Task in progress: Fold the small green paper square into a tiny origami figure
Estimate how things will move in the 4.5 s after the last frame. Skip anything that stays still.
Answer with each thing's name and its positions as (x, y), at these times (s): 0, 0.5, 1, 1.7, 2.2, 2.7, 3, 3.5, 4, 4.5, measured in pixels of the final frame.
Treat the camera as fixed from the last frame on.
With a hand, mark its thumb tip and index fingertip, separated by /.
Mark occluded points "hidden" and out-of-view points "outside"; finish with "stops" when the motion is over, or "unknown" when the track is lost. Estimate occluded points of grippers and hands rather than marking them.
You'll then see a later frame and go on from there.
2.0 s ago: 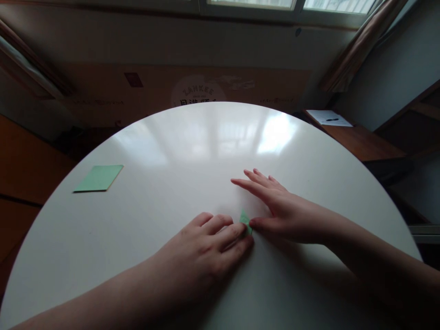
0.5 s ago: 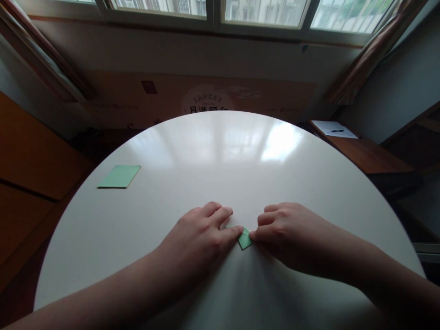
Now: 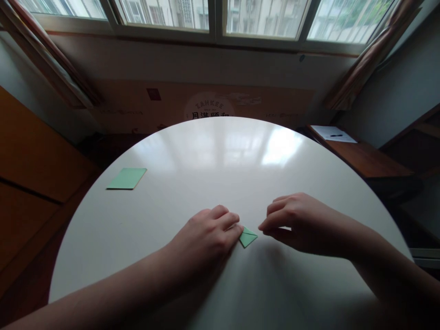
small folded green origami paper: (246, 237) (247, 233) (241, 229) (245, 235) (237, 228) (240, 229) (242, 227) (242, 228) (244, 228) (247, 230)
left hand: (234, 236)/(241, 234) (241, 234)/(241, 236) (235, 233)/(244, 228) (236, 239)/(245, 235) (233, 228)/(226, 230) (233, 227)/(234, 228) (237, 229)/(241, 232) (234, 225)/(238, 229) (233, 233)/(237, 237) (240, 241)/(254, 244)
right hand: (271, 233)/(271, 245) (255, 245)/(254, 244) (251, 236)/(252, 240) (253, 235)/(250, 234) (244, 233)/(252, 237) (247, 231)/(245, 235) (250, 227)/(247, 235) (251, 228)/(247, 235) (255, 231)/(249, 239) (254, 234)/(250, 238)

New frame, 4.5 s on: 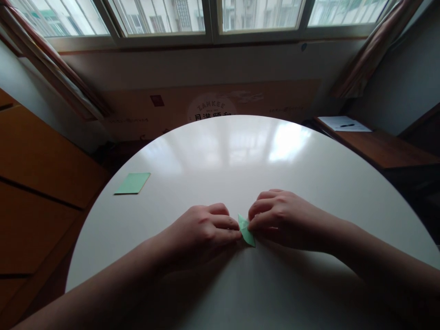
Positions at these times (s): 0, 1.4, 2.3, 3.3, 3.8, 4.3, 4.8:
small folded green origami paper: (246, 231) (247, 230) (247, 230) (246, 228) (243, 226) (246, 223) (245, 221)
left hand: (238, 242)/(253, 245) (236, 231)/(246, 229) (241, 230)/(244, 233) (237, 246)/(244, 247) (237, 243)/(250, 238) stops
right hand: (253, 234)/(250, 239) (256, 232)/(252, 238) (251, 244)/(252, 239) (254, 228)/(254, 230) (253, 225)/(252, 228) (256, 226)/(253, 233) (256, 225)/(252, 232)

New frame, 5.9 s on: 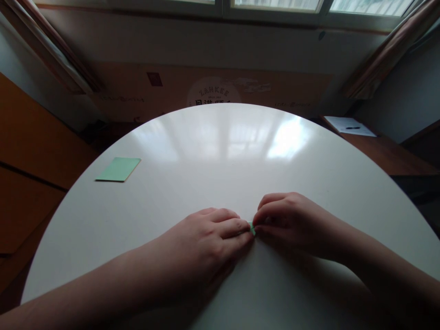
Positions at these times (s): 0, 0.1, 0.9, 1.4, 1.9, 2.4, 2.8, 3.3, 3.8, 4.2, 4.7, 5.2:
small folded green origami paper: (252, 228) (252, 228) (252, 228) (254, 227) (256, 231) (256, 235) (254, 232) (253, 231) (250, 229) (247, 225) (242, 228) (241, 225)
left hand: (244, 255)/(259, 244) (243, 255)/(259, 243) (241, 255)/(259, 245) (242, 258)/(259, 243) (244, 243)/(252, 241) (238, 235)/(253, 231) (245, 246)/(257, 242) (241, 245)/(253, 237) (241, 242)/(250, 231) (242, 230)/(246, 234) (236, 225)/(241, 232) (227, 264)/(246, 239)
right hand: (262, 227)/(255, 233) (261, 228)/(254, 233) (261, 224)/(254, 231) (269, 210)/(256, 204) (270, 239)/(262, 241) (267, 247)/(259, 247) (262, 235)/(258, 239) (264, 234)/(259, 242) (260, 231)/(257, 238) (255, 230)/(251, 234) (250, 228)/(251, 233) (252, 226)/(256, 234)

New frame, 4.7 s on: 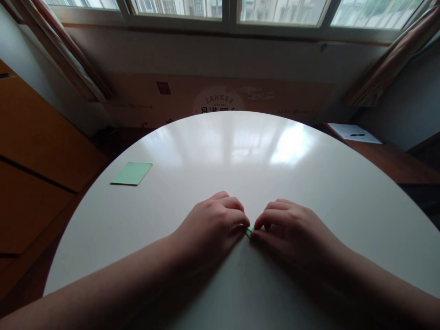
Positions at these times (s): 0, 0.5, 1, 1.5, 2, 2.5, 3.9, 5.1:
small folded green origami paper: (250, 232) (248, 229) (253, 236) (253, 235) (256, 241) (255, 246) (253, 236) (256, 240)
left hand: (244, 229)/(248, 236) (236, 266)/(253, 243) (236, 268)/(253, 243) (236, 267)/(254, 240) (238, 268)/(255, 244) (239, 266)/(255, 244) stops
right hand: (257, 233)/(258, 237) (259, 231)/(262, 238) (259, 233)/(251, 238) (259, 231)/(256, 244) (261, 231)/(249, 234) (260, 234)/(251, 238) (263, 233)/(257, 246) (262, 233)/(250, 239)

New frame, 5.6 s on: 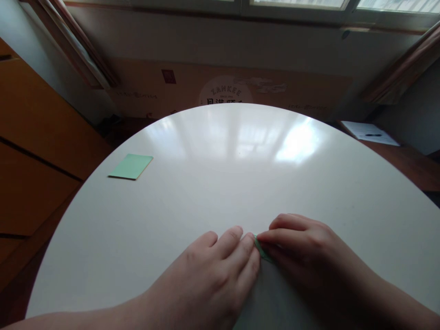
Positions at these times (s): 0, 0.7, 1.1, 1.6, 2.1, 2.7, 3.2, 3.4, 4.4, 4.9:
small folded green origami paper: (261, 248) (261, 248) (262, 246) (263, 250) (268, 250) (266, 252) (268, 246) (265, 254) (311, 240) (285, 200)
left hand: (243, 277)/(259, 254) (249, 283)/(262, 255) (248, 274)/(261, 248) (244, 279)/(259, 261) (247, 278)/(261, 261) (262, 293)/(263, 283) (261, 275)/(265, 269) (250, 243)/(255, 241) (332, 262)/(293, 252) (298, 217)/(290, 232)
right hand: (269, 241)/(260, 254) (271, 243)/(265, 258) (273, 240)/(267, 253) (273, 241)/(268, 255) (286, 241)/(283, 254) (277, 250)/(268, 251) (277, 251)/(266, 247) (279, 258)/(268, 254) (322, 267)/(306, 213) (300, 214)/(290, 218)

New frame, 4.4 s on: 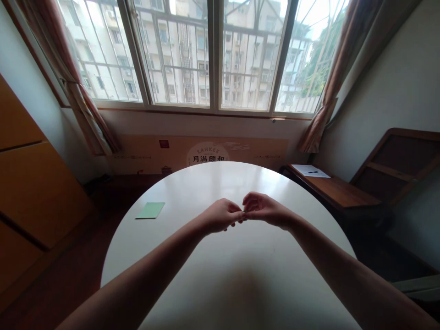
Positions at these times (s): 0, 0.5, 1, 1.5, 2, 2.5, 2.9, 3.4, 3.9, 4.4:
small folded green origami paper: (244, 214) (239, 206) (240, 209) (240, 212) (240, 212) (241, 212) (241, 212) stops
right hand: (244, 216)/(244, 208) (241, 208)/(242, 213) (241, 210)/(241, 217) stops

